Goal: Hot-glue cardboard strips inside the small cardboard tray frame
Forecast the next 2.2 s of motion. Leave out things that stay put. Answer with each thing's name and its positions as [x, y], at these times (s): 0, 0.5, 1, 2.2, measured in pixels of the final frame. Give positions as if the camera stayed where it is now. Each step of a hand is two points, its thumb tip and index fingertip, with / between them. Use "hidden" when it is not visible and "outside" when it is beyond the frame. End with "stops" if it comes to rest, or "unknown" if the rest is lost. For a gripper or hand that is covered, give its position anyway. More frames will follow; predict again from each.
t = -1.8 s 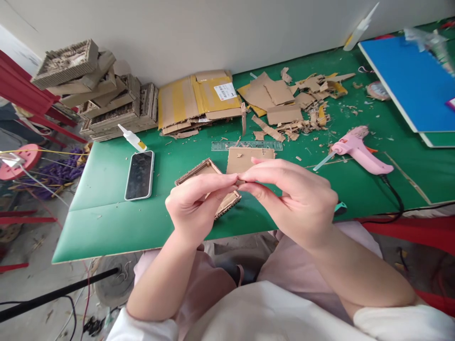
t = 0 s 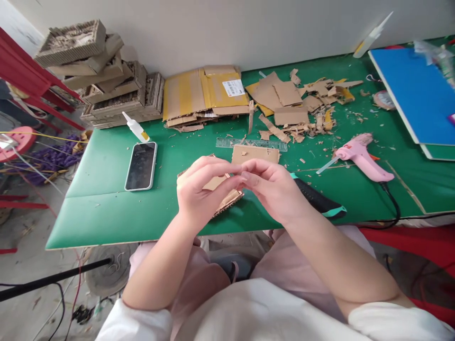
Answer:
pink hot glue gun: [360, 155] [360, 155] [360, 155] [333, 184]
small square cardboard tray: [213, 187] [213, 187] [213, 187] [212, 196]
left hand: [242, 176]/[245, 171] [227, 180]/[234, 176] [188, 188]/[191, 190] [191, 197]/[193, 203]
right hand: [237, 176]/[237, 175] [224, 180]/[224, 180] [351, 181]/[380, 174] [334, 225]/[322, 212]

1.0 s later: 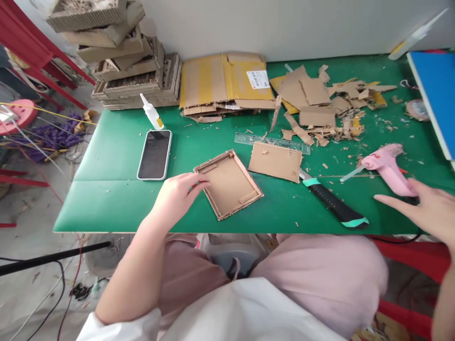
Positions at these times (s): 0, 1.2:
pink hot glue gun: [387, 167] [373, 195]
left hand: [209, 183]/[210, 185] [210, 192]/[210, 199]
right hand: [374, 191]/[407, 187] [370, 238]/[356, 222]

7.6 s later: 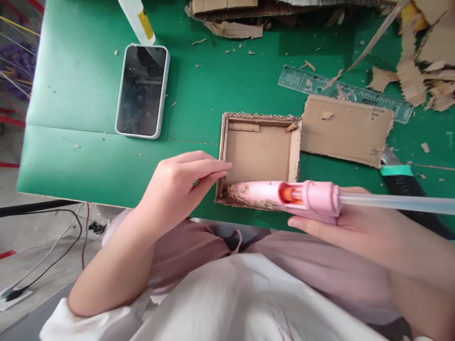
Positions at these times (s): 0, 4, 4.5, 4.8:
pink hot glue gun: [299, 197] hidden hidden [352, 182]
left hand: [220, 170]/[232, 171] [218, 216]/[229, 204] [213, 207]/[224, 204] [210, 202]/[228, 192]

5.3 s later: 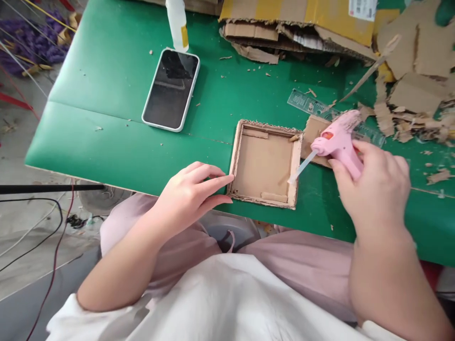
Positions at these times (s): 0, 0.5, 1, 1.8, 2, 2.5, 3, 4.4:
pink hot glue gun: [340, 142] [338, 143] [338, 143] [338, 143] [338, 143] [338, 143] [338, 143] outside
small square cardboard tray: [266, 165] [266, 163] [266, 164] [264, 163] [263, 164] [260, 163] [261, 162] [270, 154]
left hand: [229, 197]/[233, 179] [230, 198]/[222, 193] [230, 195]/[223, 194] [230, 198]/[238, 194] [229, 197]/[238, 194] [222, 194]/[239, 192] [220, 191]/[238, 194] [244, 178]/[259, 126]
right hand: [331, 161]/[350, 145] [246, 189]/[244, 192] [240, 188]/[242, 192] [247, 185]/[245, 191] [244, 190]/[242, 196] [237, 195]/[237, 197] [239, 196]/[240, 201] outside

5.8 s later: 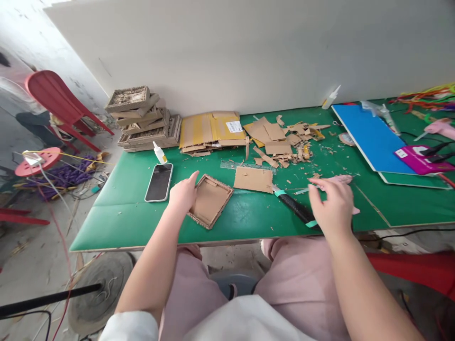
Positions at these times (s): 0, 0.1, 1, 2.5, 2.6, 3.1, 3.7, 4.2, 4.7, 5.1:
long thin cardboard strip: [247, 148] [247, 148] [246, 150] [201, 184] stops
left hand: [193, 188]/[196, 172] [192, 185]/[199, 171] [190, 175]/[190, 167] [189, 189]/[191, 190] [189, 192]/[191, 191] [191, 196]/[192, 200] [192, 193]/[192, 195] [184, 188]/[185, 188] [186, 191]/[189, 192] [186, 190]/[194, 191]
right hand: [311, 185]/[308, 179] [281, 177]/[279, 173] [242, 149]/[242, 149] [206, 179]/[208, 180] [207, 181]/[208, 183] [202, 188]/[203, 190] stops

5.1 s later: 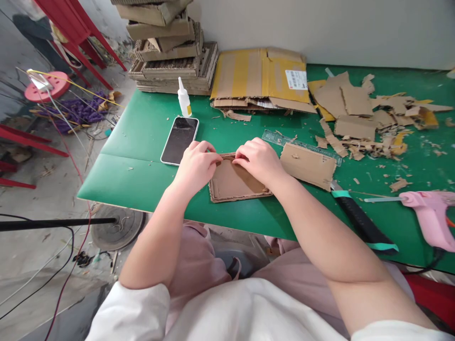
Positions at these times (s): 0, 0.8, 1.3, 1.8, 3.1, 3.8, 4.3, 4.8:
long thin cardboard strip: [228, 156] [227, 156] [228, 156] [238, 154] [239, 152] [242, 148] stops
left hand: [213, 159]/[221, 162] [199, 156]/[212, 156] [207, 159]/[220, 161] [230, 159]/[227, 162] [235, 154]/[233, 151] [236, 148]/[234, 156] [234, 149]/[233, 159] [228, 147]/[230, 156]
right hand: [233, 161]/[237, 163] [236, 158]/[240, 161] [238, 158]/[241, 161] [251, 154]/[256, 160] [249, 149]/[247, 155] [242, 148]/[240, 153] [243, 147]/[240, 157] [245, 144]/[244, 156]

